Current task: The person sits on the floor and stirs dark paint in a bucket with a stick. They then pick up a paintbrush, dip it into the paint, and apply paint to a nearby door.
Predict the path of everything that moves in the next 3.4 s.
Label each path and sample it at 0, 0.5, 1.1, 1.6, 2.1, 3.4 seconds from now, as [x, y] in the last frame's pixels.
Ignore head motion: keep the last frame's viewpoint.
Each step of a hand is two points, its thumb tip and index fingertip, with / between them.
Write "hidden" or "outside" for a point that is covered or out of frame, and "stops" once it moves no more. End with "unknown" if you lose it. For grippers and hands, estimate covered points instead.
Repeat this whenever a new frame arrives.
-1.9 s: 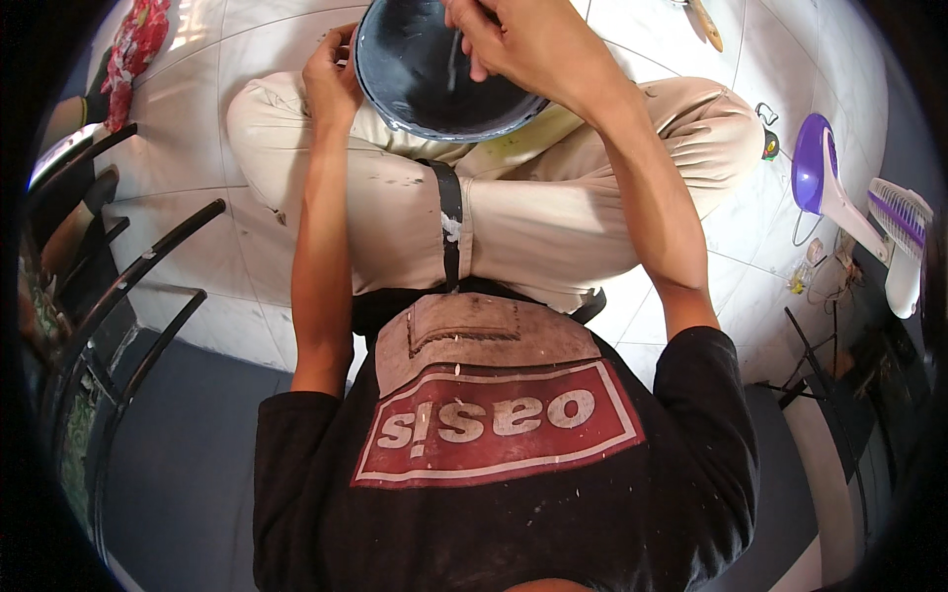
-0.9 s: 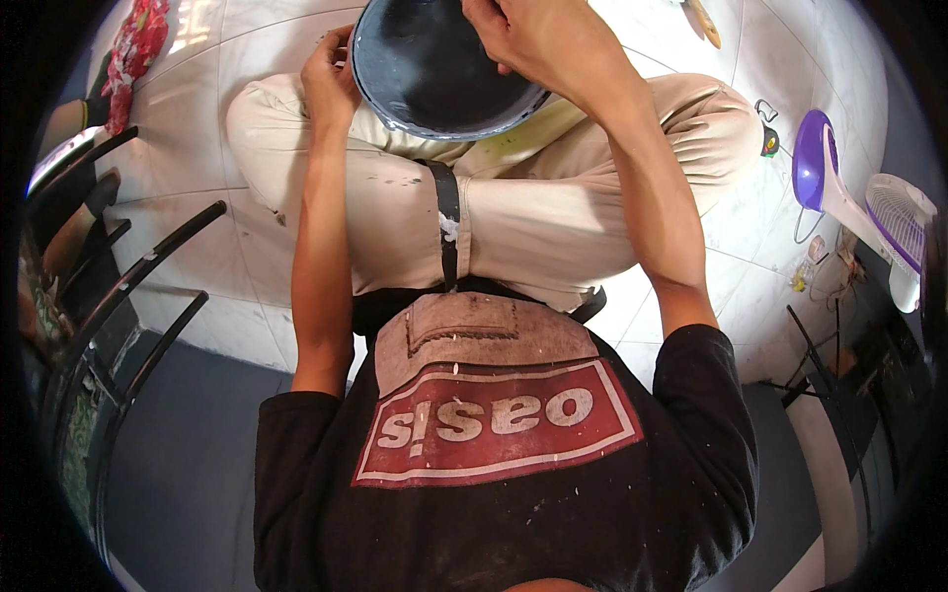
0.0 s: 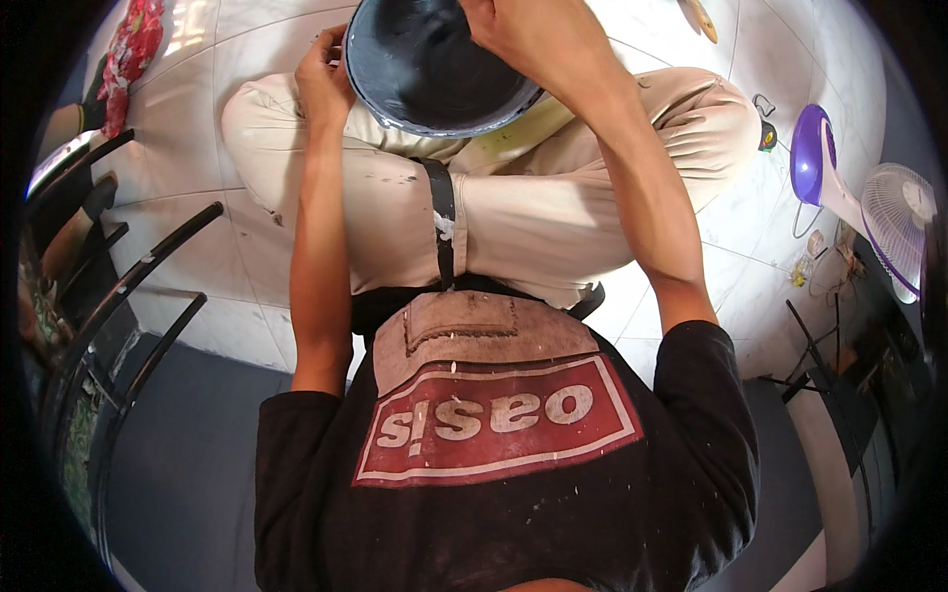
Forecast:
right hand: outside outside outside/[481, 16] outside/[475, 9] outside/[476, 4] outside/[452, 6]

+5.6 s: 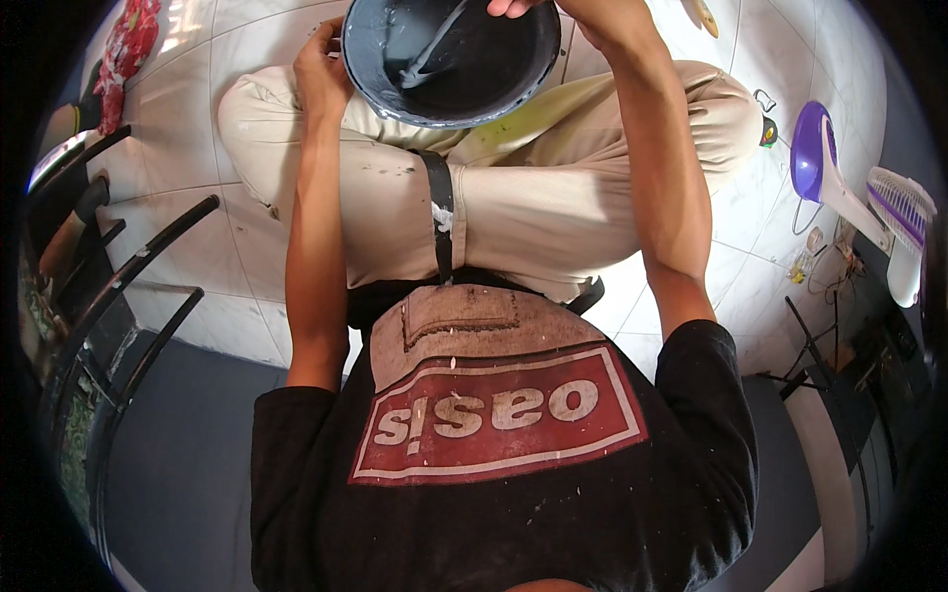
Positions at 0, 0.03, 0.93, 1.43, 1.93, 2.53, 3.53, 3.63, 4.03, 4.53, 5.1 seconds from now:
paint-coated stirring stick: [443, 33] [442, 32] [429, 10] [423, 3] [413, 1] [467, 14] [438, 3] [439, 6] [461, 17] [526, 7] outside
right hand: outside outside outside outside outside outside outside/[457, 4] outside/[456, 1] outside/[468, 3] outside outside

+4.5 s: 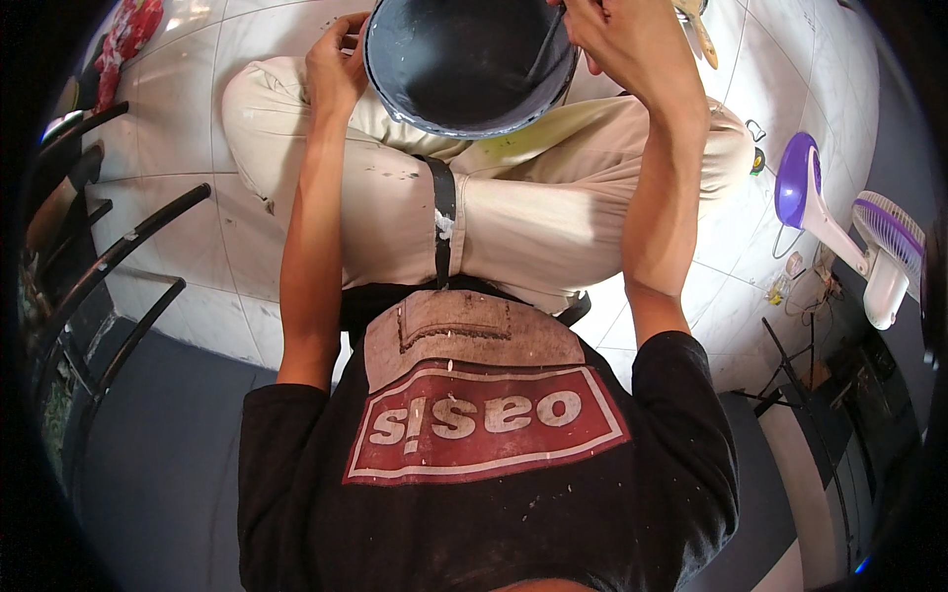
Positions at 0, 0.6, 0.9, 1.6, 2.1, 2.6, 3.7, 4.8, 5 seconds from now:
paint-coated stirring stick: [551, 33] [508, 7] [489, 31] [478, 34] [471, 37] [454, 16] [467, 23] [478, 29] [481, 34]
right hand: outside outside outside/[497, 24] outside outside/[503, 1] outside outside outside/[487, 22] outside/[492, 20]

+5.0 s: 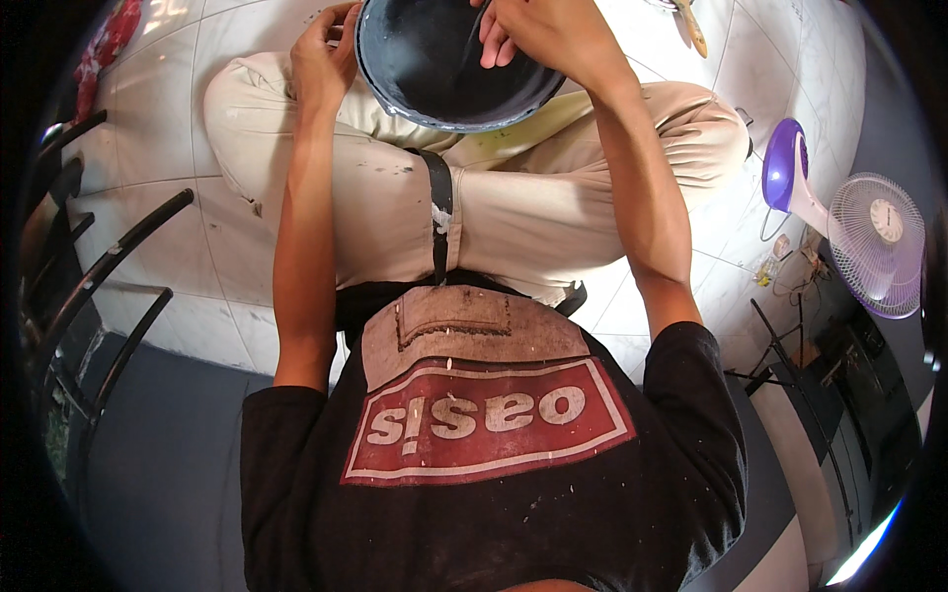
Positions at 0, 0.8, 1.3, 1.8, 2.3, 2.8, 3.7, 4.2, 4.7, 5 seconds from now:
paint-coated stirring stick: [477, 24] [487, 31] [483, 28] [472, 27] [476, 22] [561, 16] [510, 9] outside outside outside
left hand: [352, 25]/[350, 8] [351, 24]/[348, 9] [353, 18]/[351, 7] [358, 18]/[353, 5] [354, 8]/[355, 4] [356, 9]/[355, 5] [364, 5]/[365, 2] stops
right hand: outside/[488, 9] outside outside outside outside outside [499, 14]/[509, 9] outside outside outside

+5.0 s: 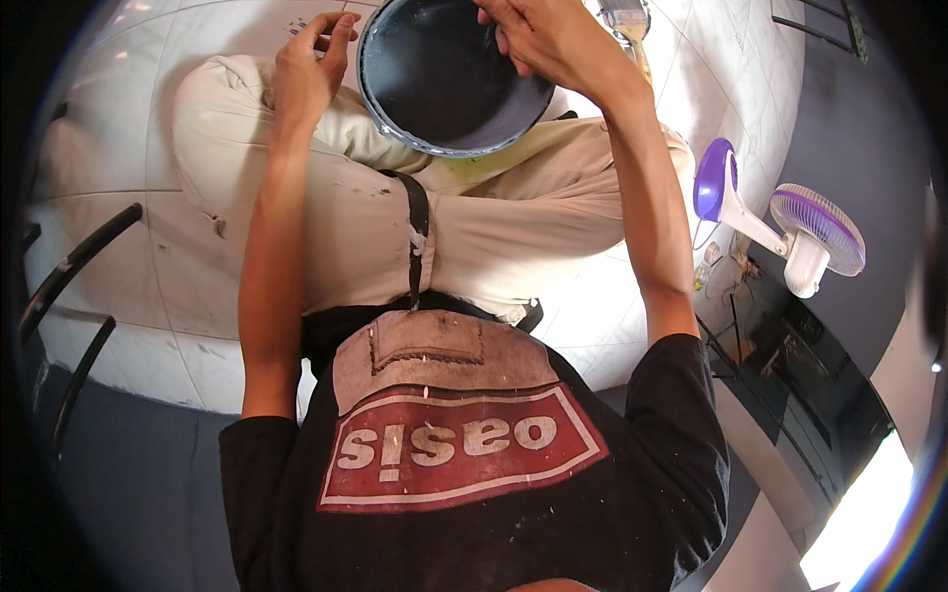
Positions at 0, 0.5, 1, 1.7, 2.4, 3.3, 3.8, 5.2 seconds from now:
paint-coated stirring stick: [489, 24] [503, 37] [532, 18] [507, 47] [531, 65] [465, 48] [459, 53] [561, 66]
left hand: [350, 19]/[355, 16] [344, 21]/[344, 18] [348, 21]/[348, 19] [348, 21]/[352, 20] [348, 22]/[351, 21] [330, 37]/[330, 18] [324, 39]/[326, 20] [340, 26]/[345, 30]
right hand: outside/[499, 21] outside/[514, 31] outside/[548, 24] outside/[514, 44] [602, 26]/[564, 51] [623, 35]/[576, 43] [629, 36]/[578, 41] [578, 76]/[565, 71]

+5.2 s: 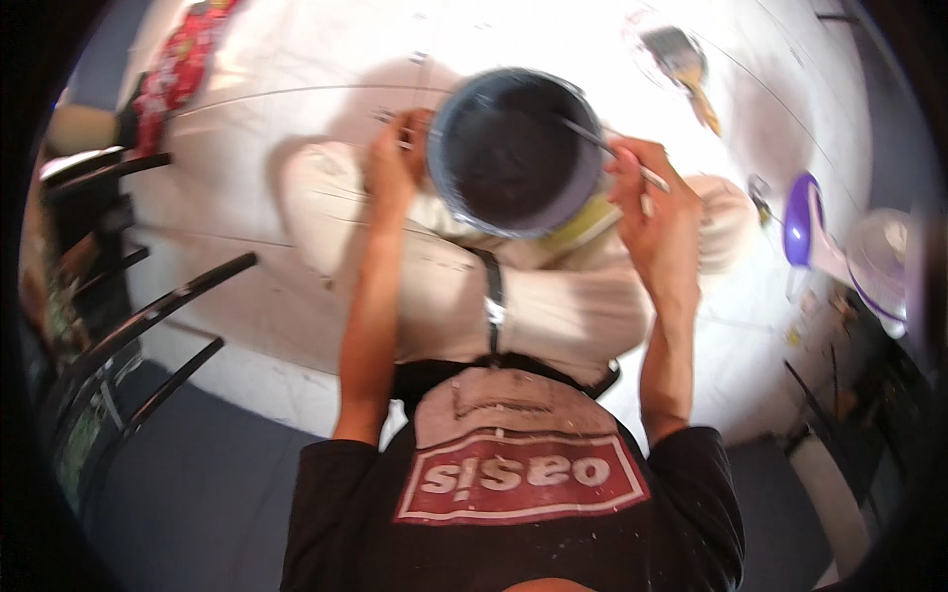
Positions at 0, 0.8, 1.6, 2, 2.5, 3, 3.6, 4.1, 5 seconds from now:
paint-coated stirring stick: [607, 149] [557, 151] [565, 152] [554, 154] [579, 138] [549, 159] [554, 148] [562, 146] [595, 157]
right hand: [622, 158]/[613, 152] [584, 131]/[558, 152] [571, 142]/[567, 148] [551, 139]/[555, 161] [597, 122]/[576, 138] [537, 163]/[540, 154] [543, 151]/[547, 145] [558, 148]/[558, 148] [610, 152]/[603, 148]

